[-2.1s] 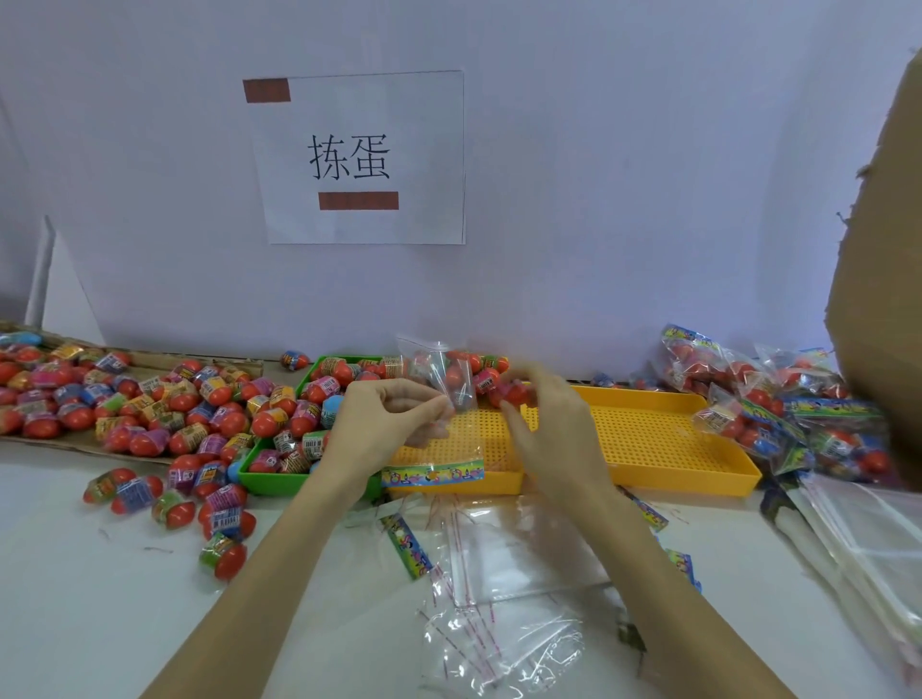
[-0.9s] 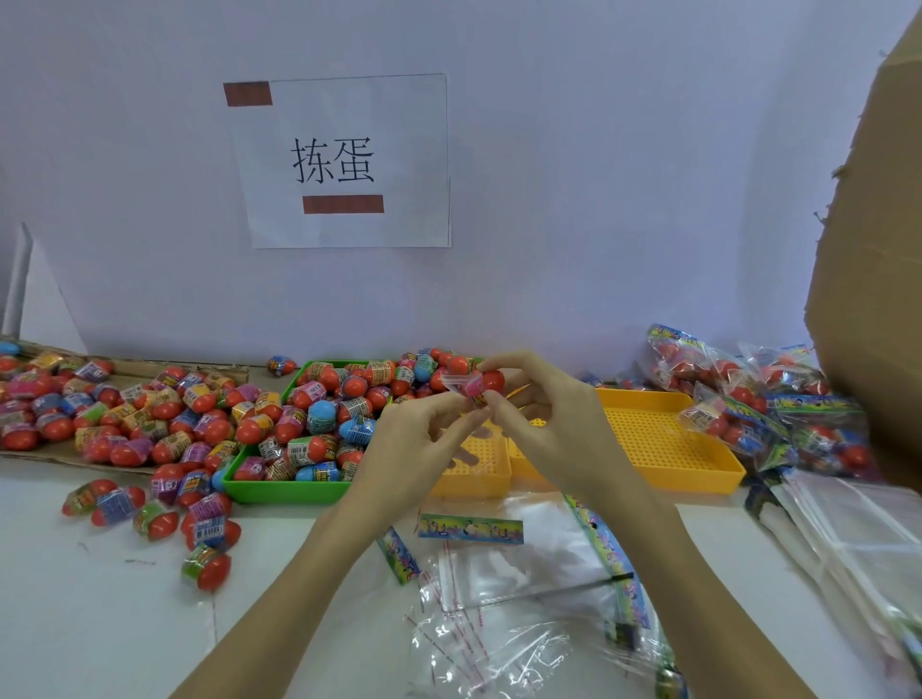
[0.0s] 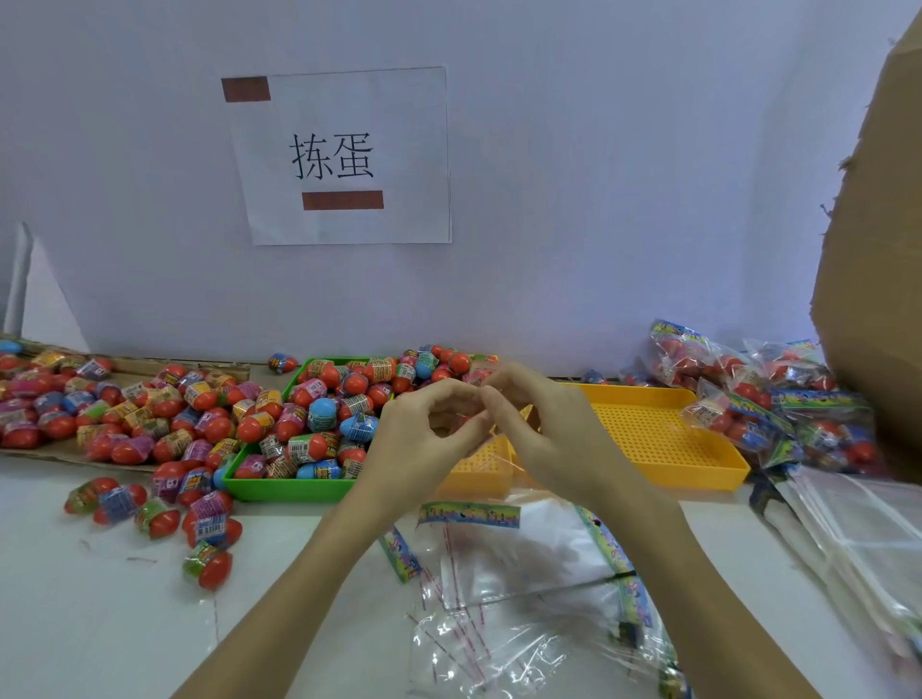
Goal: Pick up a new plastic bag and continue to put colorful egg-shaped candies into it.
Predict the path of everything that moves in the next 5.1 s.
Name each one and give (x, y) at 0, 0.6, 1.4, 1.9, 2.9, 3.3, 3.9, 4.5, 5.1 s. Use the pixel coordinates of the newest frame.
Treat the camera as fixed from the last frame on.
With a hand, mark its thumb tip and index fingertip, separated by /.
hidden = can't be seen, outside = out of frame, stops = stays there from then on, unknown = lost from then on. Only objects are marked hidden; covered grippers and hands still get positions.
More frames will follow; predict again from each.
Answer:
clear plastic bag with colorful header: (473, 454) (460, 443) (372, 395) (376, 400) (453, 418) (450, 430) (444, 422) (475, 413) (414, 376)
red egg candy with pink wrapper: (463, 416) (443, 443) (365, 407) (360, 403) (434, 453) (433, 456) (430, 442) (414, 419) (400, 398)
red egg candy with green wrapper: hidden hidden hidden (433, 451) (492, 339) (458, 388) hidden hidden hidden
left hand: (492, 410)/(491, 400) (468, 402)/(471, 395) (344, 342)/(354, 356) (334, 342)/(351, 354) (434, 378)/(456, 387) (432, 378)/(460, 387) (428, 371)/(459, 367) (512, 447)/(495, 383) (449, 399)/(418, 373)
right hand: (489, 390)/(480, 408) (503, 370)/(480, 381) (398, 458)/(399, 442) (436, 411)/(443, 424) (513, 335)/(499, 331) (461, 391)/(454, 369) (439, 427)/(445, 418) (496, 391)/(497, 382) (499, 381)/(501, 331)

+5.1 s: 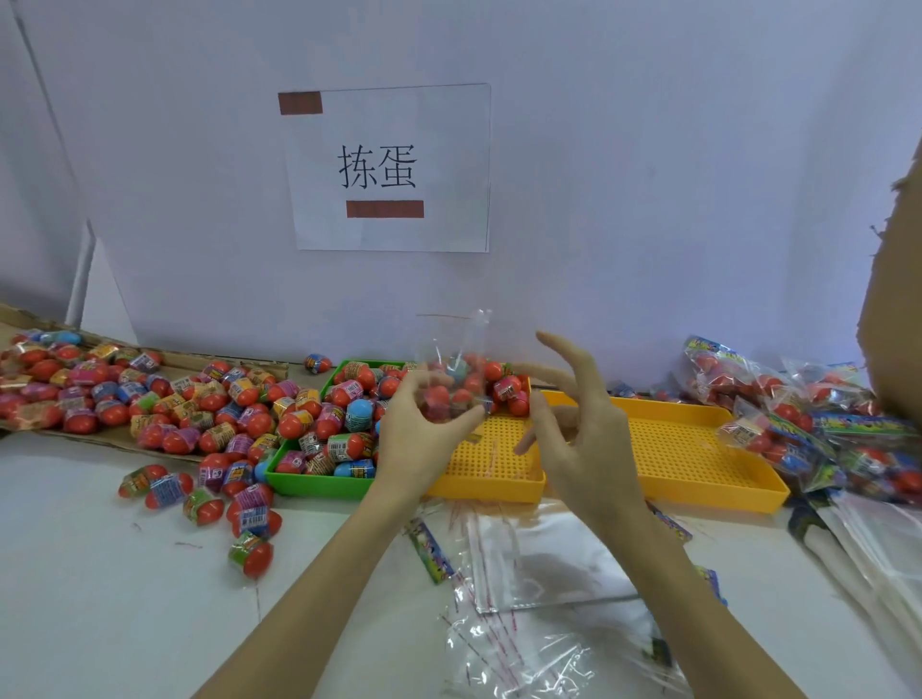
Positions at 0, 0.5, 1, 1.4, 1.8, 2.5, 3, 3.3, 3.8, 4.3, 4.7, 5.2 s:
clear plastic bag with colorful header: (451, 382) (410, 369) (445, 373) (502, 400) (520, 432) (533, 436) (539, 449) (535, 449) (532, 461) (482, 405) (476, 407) (494, 430)
red egg candy with pink wrapper: (436, 402) hidden hidden hidden hidden hidden hidden hidden (514, 478) (489, 452) (472, 434) (489, 455)
red egg candy with green wrapper: hidden hidden hidden hidden hidden hidden (549, 471) (548, 475) (549, 475) (502, 418) (500, 419) (519, 446)
red egg candy with blue wrapper: hidden hidden (516, 397) (589, 353) (556, 359) (522, 409) (532, 426) (537, 428) (520, 426) (465, 386) (456, 397) (476, 410)
left hand: (485, 406)/(455, 379) (449, 374)/(412, 362) (484, 385)/(448, 367) (533, 426)/(506, 397) (560, 455)/(539, 406) (573, 437)/(549, 391) (559, 428)/(556, 411) (562, 433)/(560, 424) (553, 418)/(531, 452) (492, 377)/(490, 386) (495, 386)/(479, 380) (519, 408)/(496, 385)
right hand: (537, 391)/(541, 342) (467, 426)/(448, 395) (501, 413)/(504, 385) (583, 360)/(600, 332) (552, 379)/(573, 339) (551, 390)/(530, 380) (544, 399)/(549, 406) (549, 394)/(552, 405) (604, 366)/(591, 354) (519, 400)/(498, 375) (504, 395)/(506, 374) (590, 373)/(591, 357)

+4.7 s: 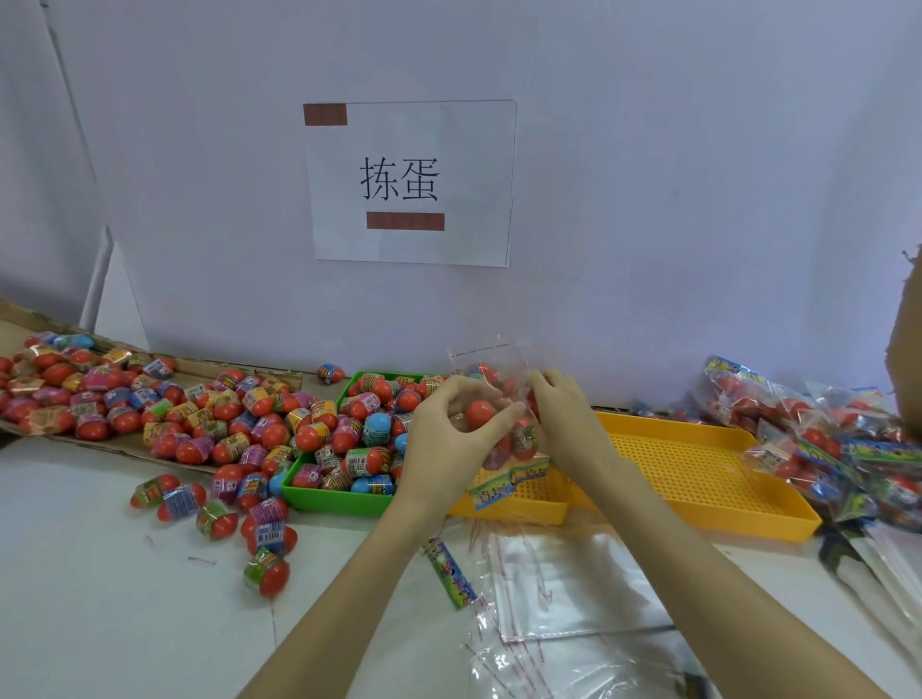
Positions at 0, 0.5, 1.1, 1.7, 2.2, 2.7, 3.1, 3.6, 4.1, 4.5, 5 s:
clear plastic bag with colorful header: (500, 425) (518, 449) (550, 465) (550, 472) (550, 472) (562, 477) (584, 512) (578, 517) (573, 517) (573, 518) (560, 526)
red egg candy with pink wrapper: (496, 453) (513, 475) (536, 501) (536, 503) (535, 491) (544, 491) (570, 539) (564, 542) (560, 544) (561, 546) (548, 551)
red egg candy with green wrapper: (524, 438) (544, 466) (567, 496) (566, 497) (564, 491) (577, 496) (608, 540) (602, 548) (599, 553) (600, 554) (585, 558)
red egg candy with blue wrapper: (480, 414) (500, 428) (536, 454) (535, 455) (536, 444) (546, 459) (558, 497) (561, 500) (560, 502) (560, 504) (547, 507)
red egg candy with purple wrapper: hidden (617, 397) (579, 396) (572, 426) (570, 440) (580, 455) (591, 493) (597, 503) (595, 506) (596, 507) (583, 510)
left hand: (520, 404)/(502, 397) (545, 427)/(521, 402) (581, 468)/(559, 422) (583, 464)/(558, 415) (582, 453)/(556, 416) (567, 429)/(559, 412) (532, 421)/(546, 417) (532, 430)/(539, 418) (555, 442)/(548, 410) (555, 439)/(551, 415) (552, 448)/(550, 383)
right hand: (522, 412)/(524, 390) (616, 393)/(617, 377) (583, 418)/(580, 376) (578, 442)/(558, 409) (581, 431)/(574, 429) (588, 429)/(571, 391) (578, 439)/(566, 431) (573, 440)/(568, 428) (563, 444)/(566, 432) (569, 434)/(569, 433) (558, 443)/(559, 433)

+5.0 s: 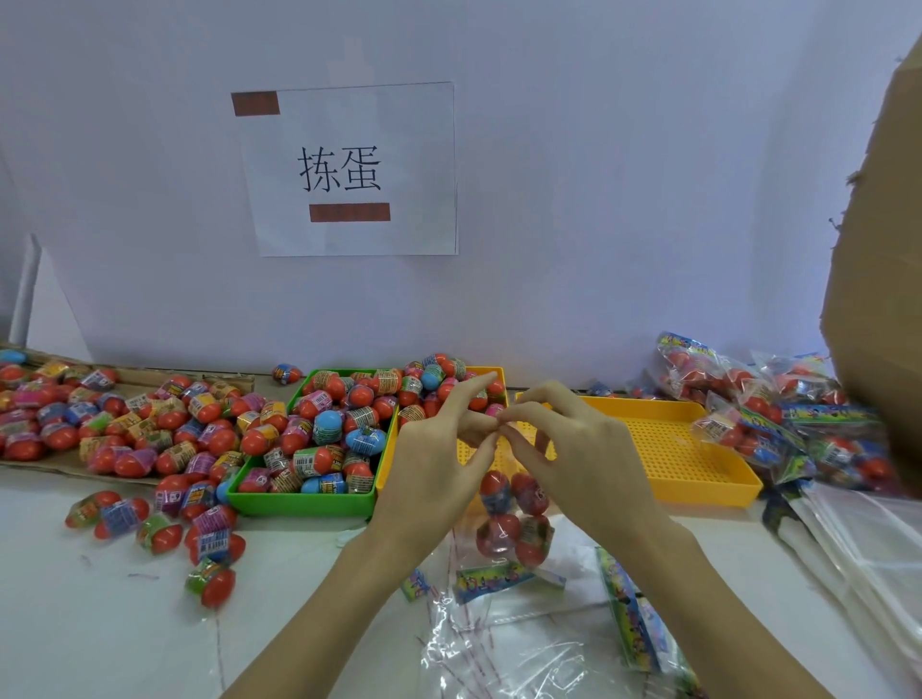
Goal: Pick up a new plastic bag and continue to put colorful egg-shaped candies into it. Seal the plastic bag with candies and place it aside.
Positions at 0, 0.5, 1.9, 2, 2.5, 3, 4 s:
clear plastic bag with colorful header: (509, 510) (517, 511) (482, 468) (474, 464) (466, 464) (474, 466) (518, 470)
red egg candy with pink wrapper: (497, 536) (507, 535) (473, 499) (462, 493) (450, 496) (456, 498) (511, 488)
red egg candy with green wrapper: (533, 540) (543, 539) (507, 499) (496, 493) (485, 502) (489, 504) (545, 484)
red egg candy with blue wrapper: (496, 493) (503, 492) (469, 461) (458, 457) (453, 457) (459, 458) (501, 453)
red egg candy with purple wrapper: (530, 493) (538, 491) (501, 456) (488, 451) (486, 458) (494, 460) (530, 444)
thin adhesive backing strip: hidden hidden (593, 386) (632, 388) (535, 499) hidden hidden
left hand: (500, 433)/(493, 368) (502, 435)/(495, 376) (450, 400)/(440, 374) (441, 395)/(432, 372) (447, 395)/(440, 374) (452, 396)/(444, 378) (468, 421)/(477, 405)
right hand: (504, 428)/(506, 418) (514, 430)/(510, 420) (634, 368)/(631, 368) (661, 367)/(656, 369) (538, 479)/(547, 479) (517, 420)/(512, 437) (555, 414)/(545, 409)

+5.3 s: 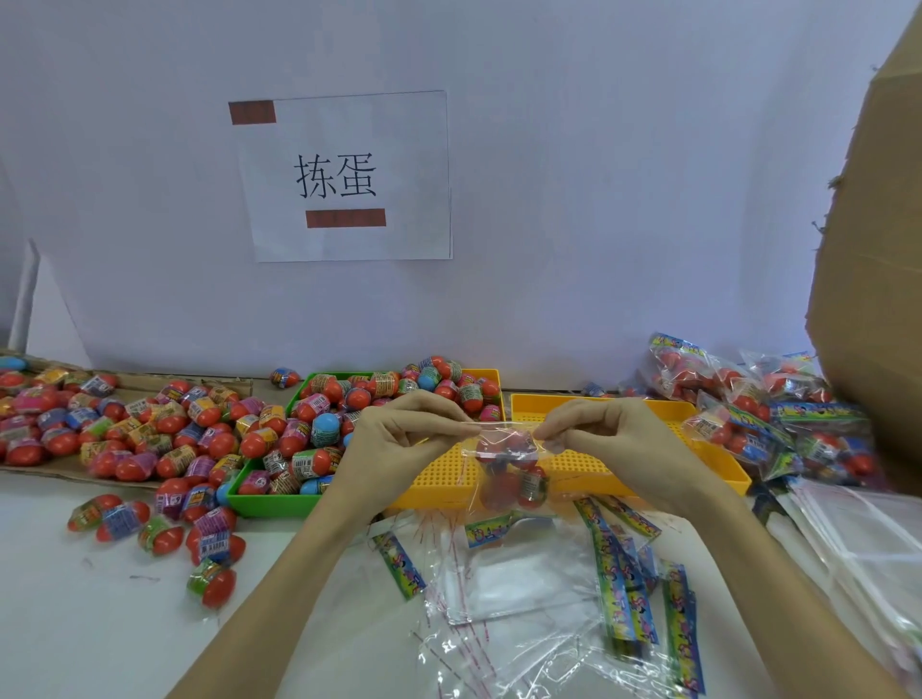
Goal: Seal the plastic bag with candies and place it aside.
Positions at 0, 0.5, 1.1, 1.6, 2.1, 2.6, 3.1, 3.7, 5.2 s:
clear plastic bag with colorful header: (509, 476) (515, 468) (505, 447) (499, 446) (510, 412) (478, 431) (478, 416) (492, 381) (518, 376)
red egg candy with pink wrapper: (498, 489) (507, 484) (491, 461) (482, 458) hidden hidden hidden hidden hidden
red egg candy with green wrapper: (532, 486) (538, 476) (525, 458) (518, 458) hidden hidden hidden hidden hidden
red egg candy with blue wrapper: (493, 455) (495, 448) (484, 427) (478, 420) (490, 439) (501, 458) (497, 439) (515, 391) (527, 393)
red egg candy with purple wrapper: (520, 450) (525, 443) (518, 423) (508, 418) hidden hidden hidden hidden hidden
left hand: (459, 433)/(472, 424) (469, 430)/(478, 428) (478, 400)/(486, 408) (465, 401)/(472, 390) (484, 424)/(496, 403) (447, 377)/(452, 388) (427, 372)/(436, 388) (454, 400)/(444, 375) (482, 409)/(462, 430)
right hand: (556, 432)/(536, 433) (539, 421)/(536, 413) (531, 396)/(516, 379) (530, 401)/(532, 420) (551, 375)/(509, 422) (520, 397)/(500, 402) (533, 376)/(500, 399) (532, 406)/(520, 412) (535, 405)/(530, 377)

